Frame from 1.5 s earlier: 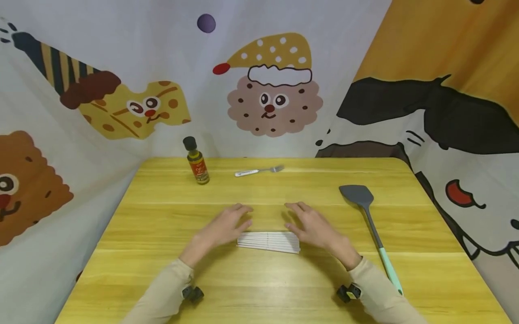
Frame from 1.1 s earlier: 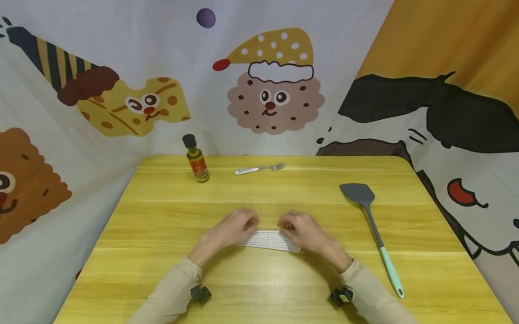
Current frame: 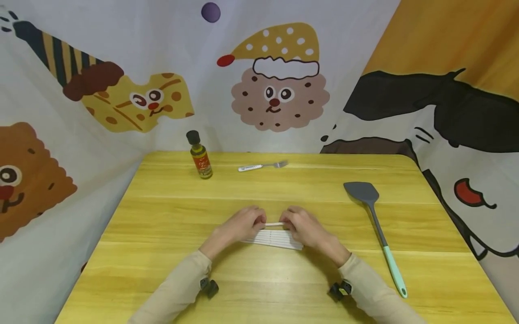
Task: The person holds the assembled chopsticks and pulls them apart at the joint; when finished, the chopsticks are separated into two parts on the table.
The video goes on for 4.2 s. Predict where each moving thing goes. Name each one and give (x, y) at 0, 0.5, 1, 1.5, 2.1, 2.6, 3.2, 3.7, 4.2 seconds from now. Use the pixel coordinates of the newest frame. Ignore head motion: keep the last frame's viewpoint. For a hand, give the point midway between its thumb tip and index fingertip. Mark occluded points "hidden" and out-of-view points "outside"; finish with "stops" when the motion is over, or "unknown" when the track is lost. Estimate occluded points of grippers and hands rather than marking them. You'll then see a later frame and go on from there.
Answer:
white chopstick tip half: (259, 225) (260, 215) (224, 201) (245, 184) (260, 170) stops
white chopstick handle half: (284, 223) (285, 215) (318, 204) (301, 185) (293, 171) (294, 172) stops
left hand: (266, 226) (267, 218) (229, 202) (248, 185) (261, 171) (264, 175) (267, 169) (261, 174) (258, 202)
right hand: (284, 225) (282, 218) (316, 203) (300, 184) (292, 171) (292, 172) (292, 172) (291, 175) (289, 196)

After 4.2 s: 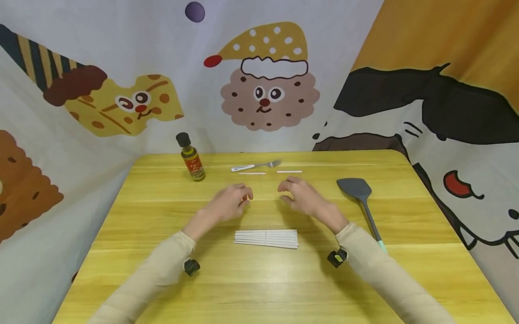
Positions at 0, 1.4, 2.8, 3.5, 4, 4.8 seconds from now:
white chopstick tip half: (251, 230) (254, 227) (209, 197) (226, 185) (243, 178) (251, 178)
white chopstick handle half: (281, 230) (280, 227) (323, 201) (313, 189) (305, 179) (289, 176)
left hand: (252, 202) (258, 228) (213, 199) (229, 185) (245, 178) (254, 179)
right hand: (281, 196) (278, 229) (319, 200) (312, 188) (303, 179) (288, 177)

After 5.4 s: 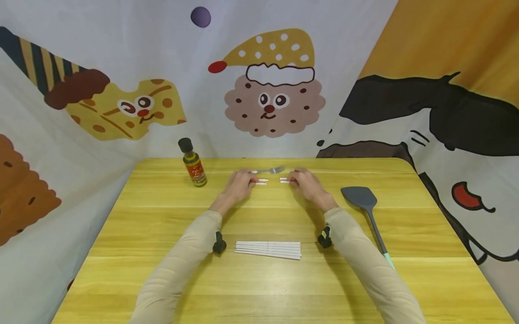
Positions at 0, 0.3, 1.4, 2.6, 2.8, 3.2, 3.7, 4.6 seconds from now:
white chopstick tip half: (252, 242) (252, 242) (252, 242) (254, 241) (255, 240) (255, 240) (256, 231) hidden
white chopstick handle half: (284, 243) (284, 243) (284, 243) (281, 241) (281, 240) (282, 240) (283, 231) (330, 216)
left hand: (258, 184) (258, 184) (258, 210) (263, 242) (263, 242) (264, 242) (265, 234) unknown
right hand: (291, 182) (290, 183) (290, 207) (278, 241) (278, 241) (280, 240) (279, 233) (328, 218)

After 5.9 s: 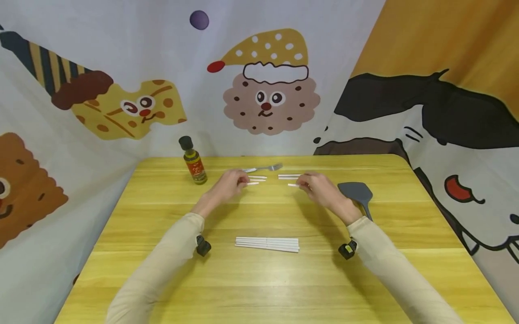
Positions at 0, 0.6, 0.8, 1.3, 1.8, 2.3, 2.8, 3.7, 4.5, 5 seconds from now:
white chopstick tip half: (251, 238) (251, 238) (251, 238) (251, 238) (251, 238) (251, 238) (251, 238) (251, 238) (254, 233) (254, 227)
white chopstick handle half: (282, 239) (282, 239) (282, 239) (282, 239) (282, 239) (282, 239) (282, 239) (282, 239) (280, 231) (281, 227)
left hand: (249, 185) (254, 184) (256, 184) (259, 184) (258, 183) (255, 182) (249, 202) (259, 237) (260, 235) (258, 230)
right hand: (299, 186) (292, 182) (291, 182) (291, 182) (290, 181) (290, 181) (290, 193) (278, 237) (278, 232) (279, 228)

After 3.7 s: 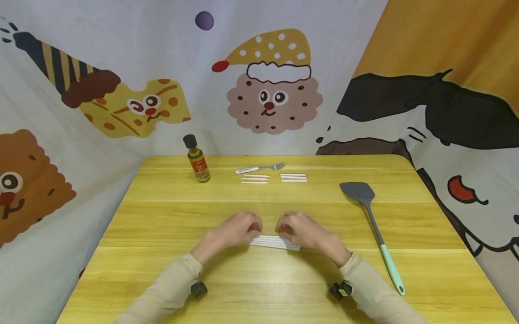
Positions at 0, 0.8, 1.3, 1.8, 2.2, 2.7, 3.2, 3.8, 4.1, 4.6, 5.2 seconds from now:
white chopstick tip half: (255, 236) (256, 230) (256, 225) (213, 195) (227, 192) (244, 181) (252, 186) stops
white chopstick handle half: (283, 237) (282, 230) (282, 225) (327, 205) (322, 191) (307, 179) (301, 179) (296, 186) stops
left hand: (260, 235) (262, 233) (260, 227) (217, 198) (228, 193) (244, 181) (252, 186) (254, 189) (255, 188) stops
right hand: (279, 235) (280, 230) (281, 226) (327, 206) (324, 192) (310, 180) (302, 178) (296, 185) stops

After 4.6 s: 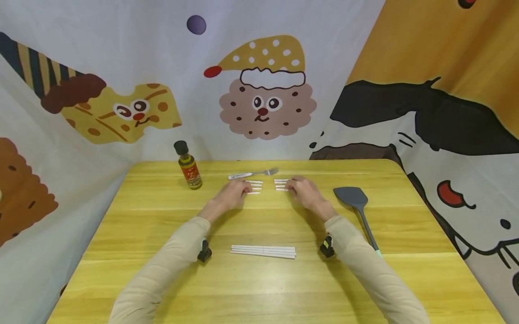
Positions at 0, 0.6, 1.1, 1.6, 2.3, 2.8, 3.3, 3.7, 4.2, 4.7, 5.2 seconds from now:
white chopstick tip half: (247, 246) (247, 246) (247, 246) (247, 246) (250, 246) (251, 241) (241, 229) (220, 209) (235, 199) (245, 196) (247, 198)
white chopstick handle half: (279, 248) (279, 248) (279, 248) (279, 248) (278, 246) (278, 239) (286, 228) (307, 207) (300, 196) (292, 193) (289, 195)
left hand: (248, 194) (250, 192) (250, 196) (255, 229) (255, 246) (256, 244) (234, 230) (221, 211) (236, 199) (247, 196) (249, 198)
right hand: (289, 190) (289, 189) (286, 202) (280, 229) (274, 247) (276, 241) (290, 228) (308, 208) (301, 197) (292, 193) (290, 194)

